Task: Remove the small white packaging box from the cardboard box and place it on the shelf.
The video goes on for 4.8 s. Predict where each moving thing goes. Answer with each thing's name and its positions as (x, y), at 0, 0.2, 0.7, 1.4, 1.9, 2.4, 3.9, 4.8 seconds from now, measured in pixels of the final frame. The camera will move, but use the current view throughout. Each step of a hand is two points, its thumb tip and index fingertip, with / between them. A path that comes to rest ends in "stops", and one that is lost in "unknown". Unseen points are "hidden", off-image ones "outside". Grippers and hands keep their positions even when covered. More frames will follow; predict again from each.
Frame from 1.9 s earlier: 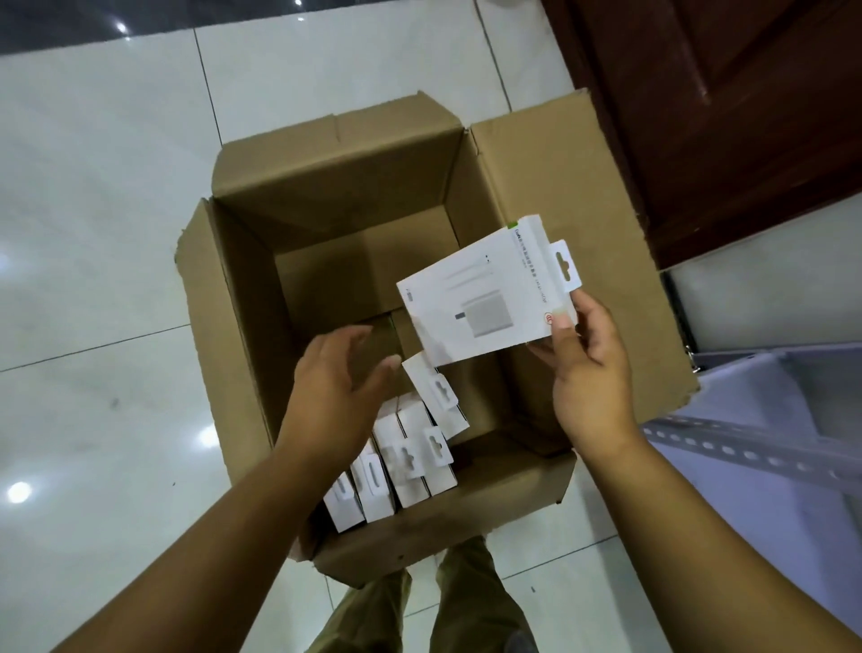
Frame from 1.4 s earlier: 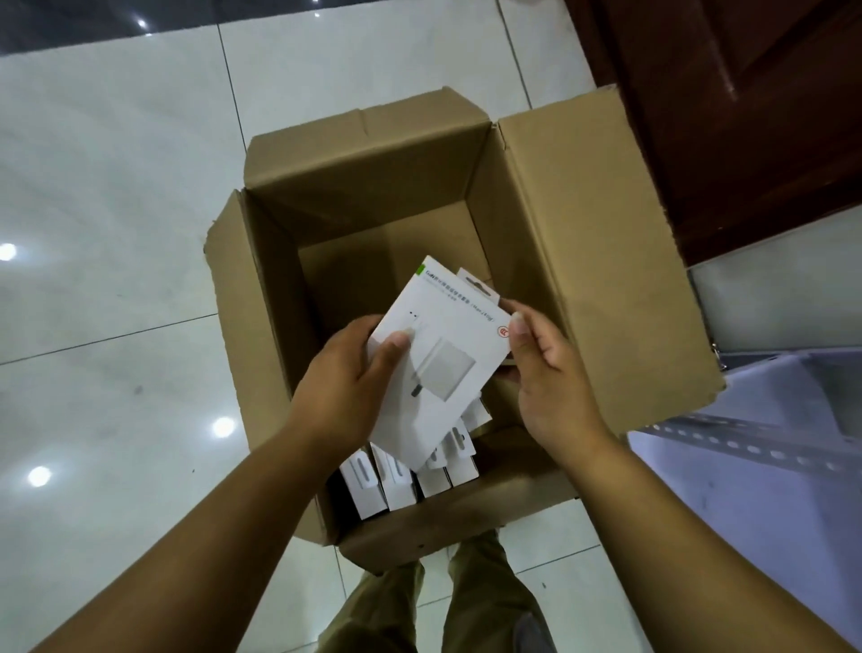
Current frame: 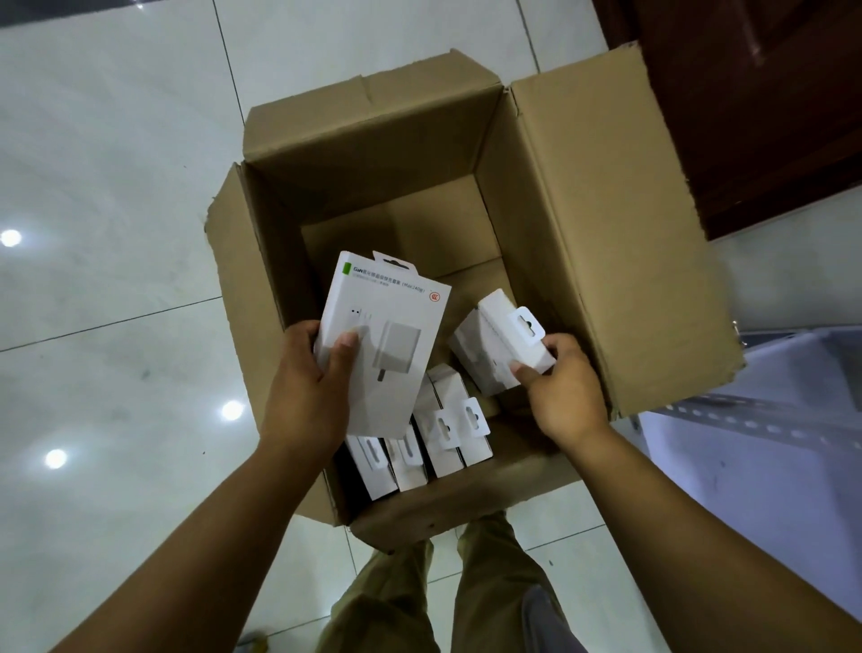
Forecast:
white charger box with green mark: (382, 343) (379, 338) (419, 323) hidden hidden hidden hidden hidden
white charger box with blue mark: (500, 342) (511, 323) (725, 408) hidden hidden hidden hidden hidden
left hand: (351, 329)/(332, 326) (338, 325)/(321, 321) (333, 307)/(314, 277) unknown
right hand: (516, 361)/(537, 338) (543, 342)/(565, 315) outside unknown

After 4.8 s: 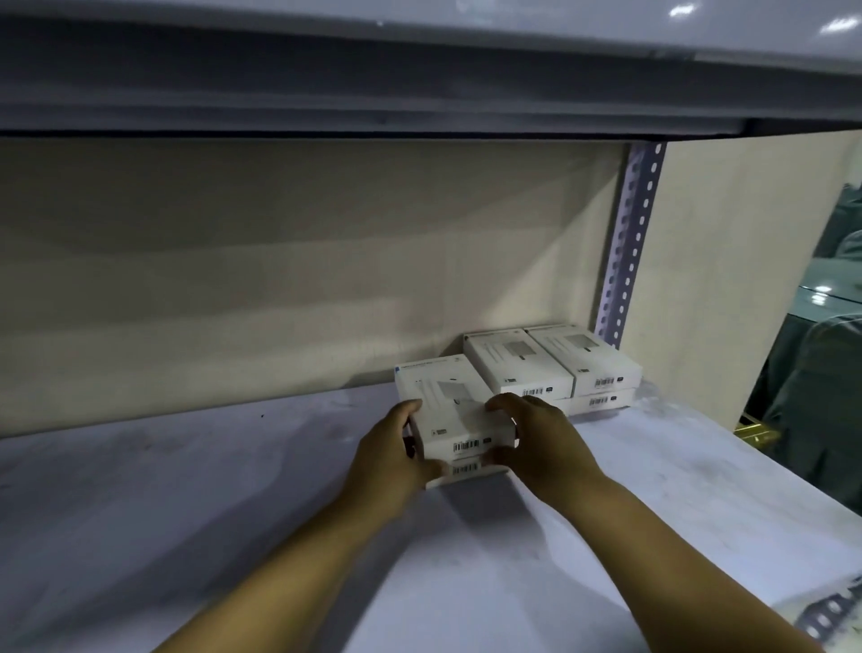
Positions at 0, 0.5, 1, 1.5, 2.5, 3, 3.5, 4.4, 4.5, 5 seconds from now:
white charger box with green mark: (465, 469) (464, 432) (463, 425) (453, 430) (453, 430) hidden hidden hidden hidden hidden
white charger box with blue mark: (453, 404) (451, 380) (448, 374) (446, 376) (446, 376) hidden hidden hidden hidden hidden
left hand: (451, 468)/(422, 398) (437, 422)/(428, 384) (438, 417)/(426, 379) (423, 430)/(407, 412) outside unknown
right hand: (484, 450)/(484, 400) (492, 439)/(491, 403) (480, 399)/(478, 365) (468, 407)/(468, 396) outside unknown

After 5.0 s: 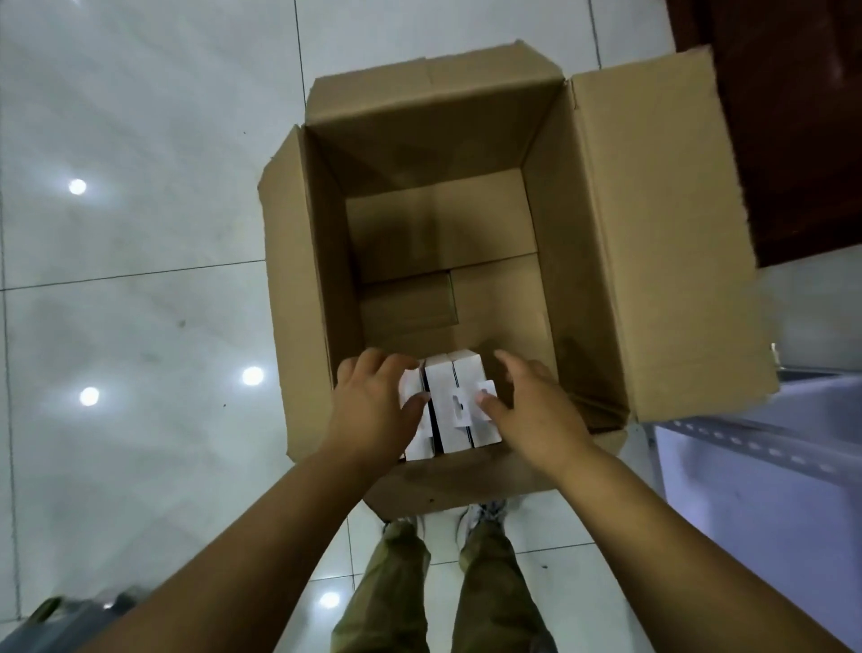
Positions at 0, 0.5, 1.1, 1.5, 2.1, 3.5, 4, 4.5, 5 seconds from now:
white charger box with green mark: (475, 399) (485, 392) (508, 323) (478, 333) (379, 350) (400, 336) (552, 219) hidden hidden
white charger box with green mark: (447, 405) (447, 405) (447, 405) (447, 405) (447, 405) (538, 362) (803, 349) hidden hidden
left hand: (425, 386)/(414, 353) (430, 376)/(428, 352) (433, 366)/(423, 325) (448, 345)/(412, 267) (353, 360)/(319, 348) (367, 342)/(339, 334) (518, 205)/(456, 199) unknown
right hand: (472, 385)/(488, 340) (485, 369)/(495, 333) (529, 344)/(561, 304) (513, 347)/(530, 275) (467, 385)/(486, 330) (599, 348)/(611, 314) outside unknown

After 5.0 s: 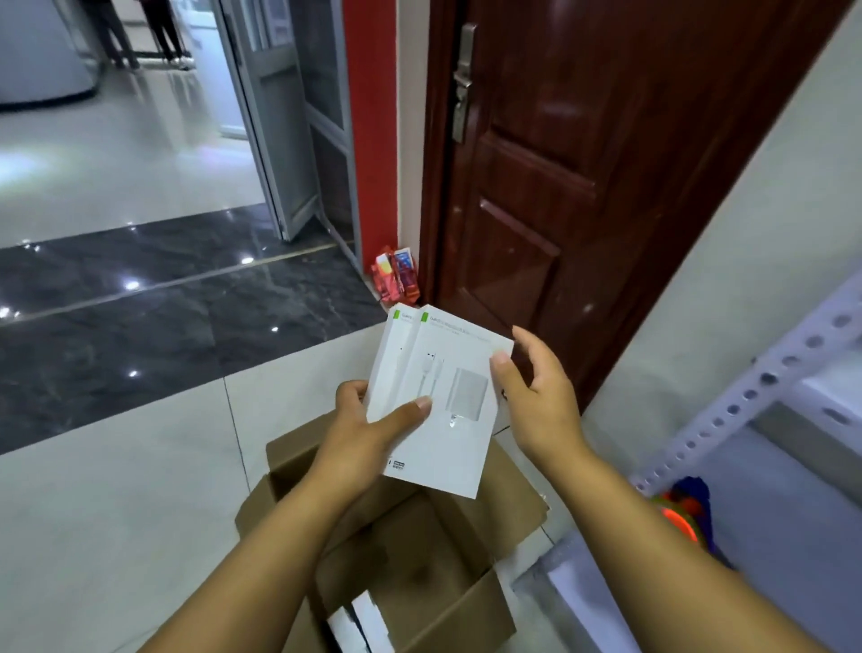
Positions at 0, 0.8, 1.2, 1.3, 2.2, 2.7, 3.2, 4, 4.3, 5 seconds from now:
white charger box with green mark: (391, 361) (635, 356) outside outside hidden hidden outside outside outside outside
white charger box with green mark: (446, 401) (738, 425) outside hidden hidden hidden hidden outside outside outside
left hand: (422, 395)/(385, 379) (707, 418)/(646, 405) outside unknown
right hand: (499, 354)/(510, 327) (821, 530)/(802, 430) unknown

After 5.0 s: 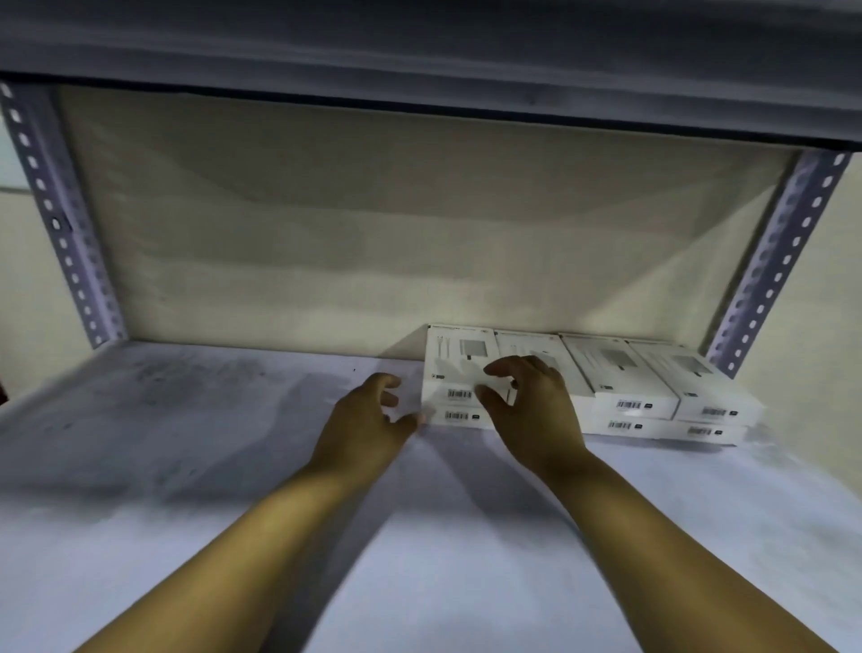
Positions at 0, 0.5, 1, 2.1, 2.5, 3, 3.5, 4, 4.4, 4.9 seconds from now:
left hand: (422, 406)/(396, 376) (245, 469)/(231, 455) outside unknown
right hand: (476, 383)/(483, 366) (315, 460)/(317, 468) outside unknown

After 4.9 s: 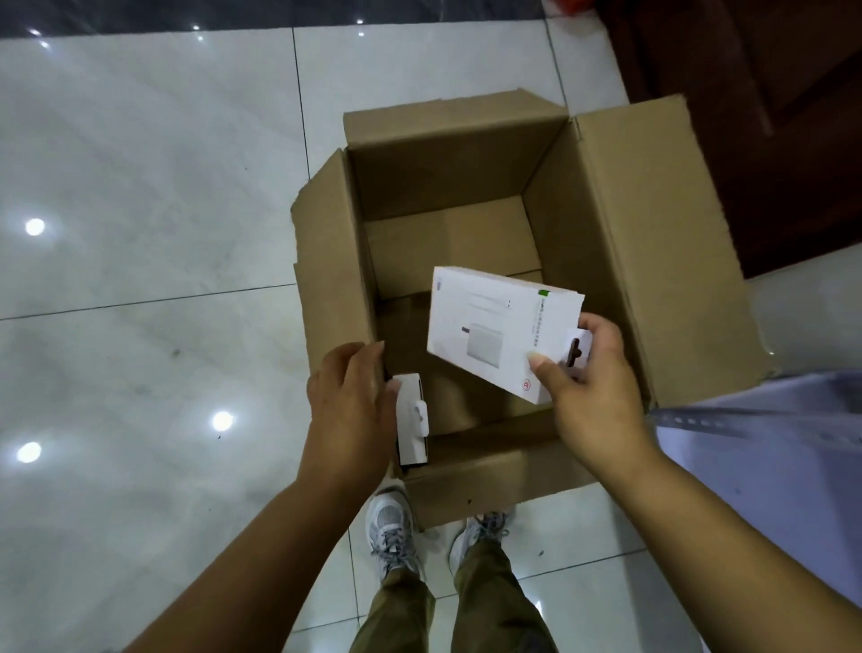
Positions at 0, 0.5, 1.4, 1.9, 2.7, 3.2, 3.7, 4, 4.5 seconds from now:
white charger box with green mark: (502, 333) (453, 382) (313, 381) (318, 383) (372, 324) outside hidden hidden hidden
white charger box with blue mark: (411, 419) (411, 419) (424, 401) (434, 389) (576, 315) outside hidden hidden hidden
left hand: (398, 373)/(377, 337) (412, 358)/(395, 331) (270, 382)/(259, 395) (279, 384)/(267, 397) (314, 312)/(297, 324) unknown
right hand: (534, 356)/(565, 312) (502, 380)/(491, 306) (413, 425)/(420, 371) (453, 413)/(461, 346) (651, 283)/(675, 256) unknown

